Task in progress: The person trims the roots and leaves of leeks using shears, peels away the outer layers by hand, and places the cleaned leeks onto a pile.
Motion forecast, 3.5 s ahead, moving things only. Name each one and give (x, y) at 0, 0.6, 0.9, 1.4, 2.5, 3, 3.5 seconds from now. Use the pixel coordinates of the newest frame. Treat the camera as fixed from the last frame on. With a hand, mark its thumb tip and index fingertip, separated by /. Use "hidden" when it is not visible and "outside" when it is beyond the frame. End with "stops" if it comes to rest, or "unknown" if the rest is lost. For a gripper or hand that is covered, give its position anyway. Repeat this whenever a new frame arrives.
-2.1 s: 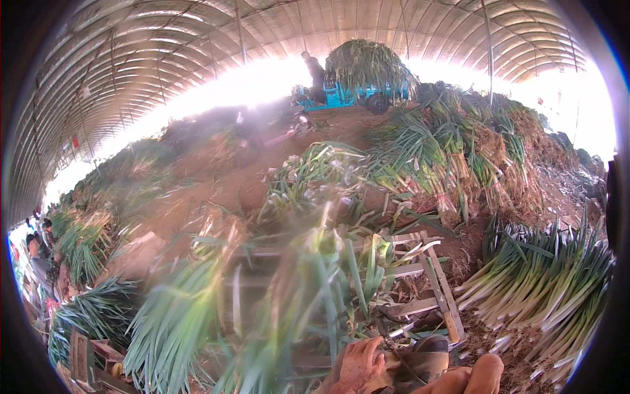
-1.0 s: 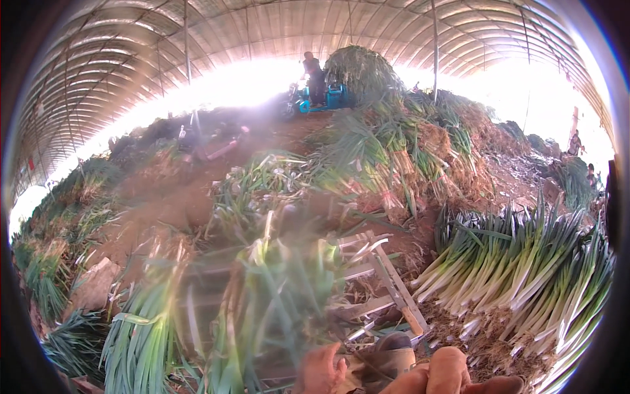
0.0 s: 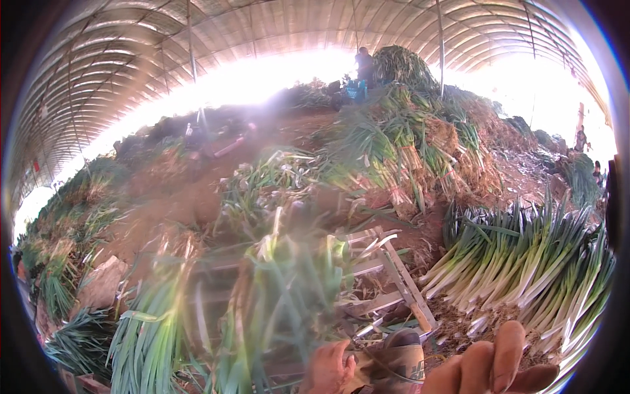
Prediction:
shears: hidden hidden (352, 314) (355, 318) (304, 242) (344, 293) (327, 324)
small bunch of unpeeled leeks: (239, 320) (239, 320) (239, 320) (239, 320) (239, 320) (239, 331) (253, 331)
clump of leek leaf scraps: (283, 264) (283, 264) (283, 264) (283, 264) (280, 242) (277, 252) (277, 252)
left hand: (353, 357)/(348, 342) (353, 355)/(348, 340) (301, 357)/(295, 352) (287, 344)/(263, 332) (295, 259)/(288, 253) (258, 339)/(246, 332) (274, 339)/(263, 332)

